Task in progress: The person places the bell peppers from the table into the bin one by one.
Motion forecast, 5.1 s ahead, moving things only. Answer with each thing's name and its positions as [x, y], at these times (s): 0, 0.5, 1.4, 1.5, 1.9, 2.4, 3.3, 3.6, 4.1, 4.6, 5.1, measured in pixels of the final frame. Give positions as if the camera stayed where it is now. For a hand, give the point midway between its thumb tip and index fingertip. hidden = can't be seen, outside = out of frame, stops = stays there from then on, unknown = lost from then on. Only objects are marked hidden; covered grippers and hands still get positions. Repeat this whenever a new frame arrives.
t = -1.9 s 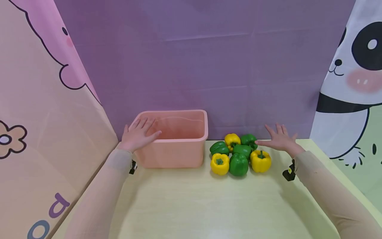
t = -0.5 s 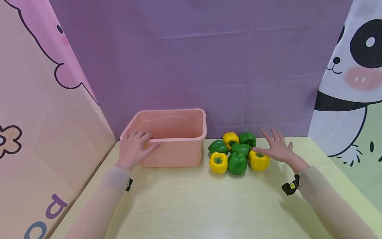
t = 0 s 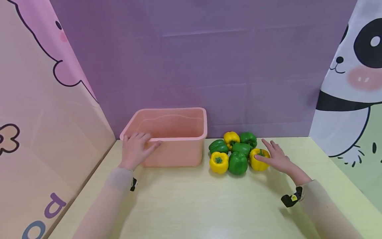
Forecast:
pink plastic bin: [168, 137] [168, 137] [168, 138] [168, 138] [168, 138] [168, 138] [168, 138] [170, 138] [175, 137] stops
left hand: [153, 141] [152, 142] [152, 142] [152, 142] [152, 142] [152, 144] [153, 142] [155, 142] [161, 141] stops
right hand: [252, 147] [250, 152] [252, 154] stops

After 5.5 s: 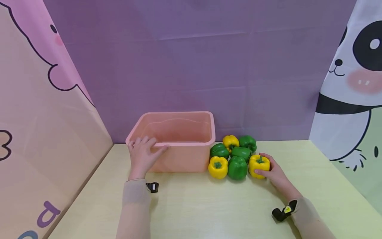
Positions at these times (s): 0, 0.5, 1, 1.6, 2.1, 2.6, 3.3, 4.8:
yellow bell pepper: [259, 167] [260, 165] [261, 164] [261, 162] [263, 161] [261, 157] [259, 152] [244, 136]
right hand: [250, 160] [252, 158] [253, 156] [253, 155] [254, 153] [253, 150] [250, 146] [235, 131]

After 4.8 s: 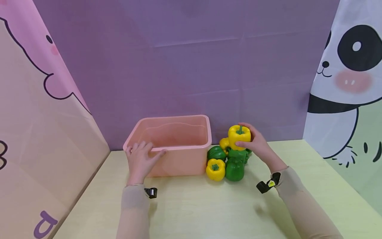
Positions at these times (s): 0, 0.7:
yellow bell pepper: [239, 137] [231, 133]
right hand: [231, 133] [222, 129]

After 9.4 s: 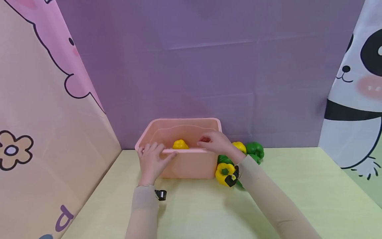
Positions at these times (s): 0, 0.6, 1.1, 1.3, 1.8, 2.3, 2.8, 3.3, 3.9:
green bell pepper: [241, 184] [241, 184] [241, 184] [241, 184] [241, 184] [245, 178] [248, 178] stops
right hand: [193, 143] [206, 145] [229, 156] [233, 162] [235, 166] [232, 170] stops

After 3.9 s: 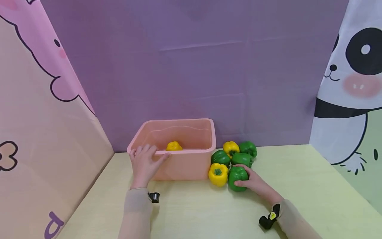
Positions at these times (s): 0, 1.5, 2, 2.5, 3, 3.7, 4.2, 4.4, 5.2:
green bell pepper: [238, 179] [239, 178] [239, 177] [240, 175] [241, 174] [243, 171] [244, 171] [244, 170] [243, 162]
right hand: [228, 172] [228, 170] [228, 170] [229, 168] [230, 167] [231, 164] [232, 163] [233, 162] [231, 154]

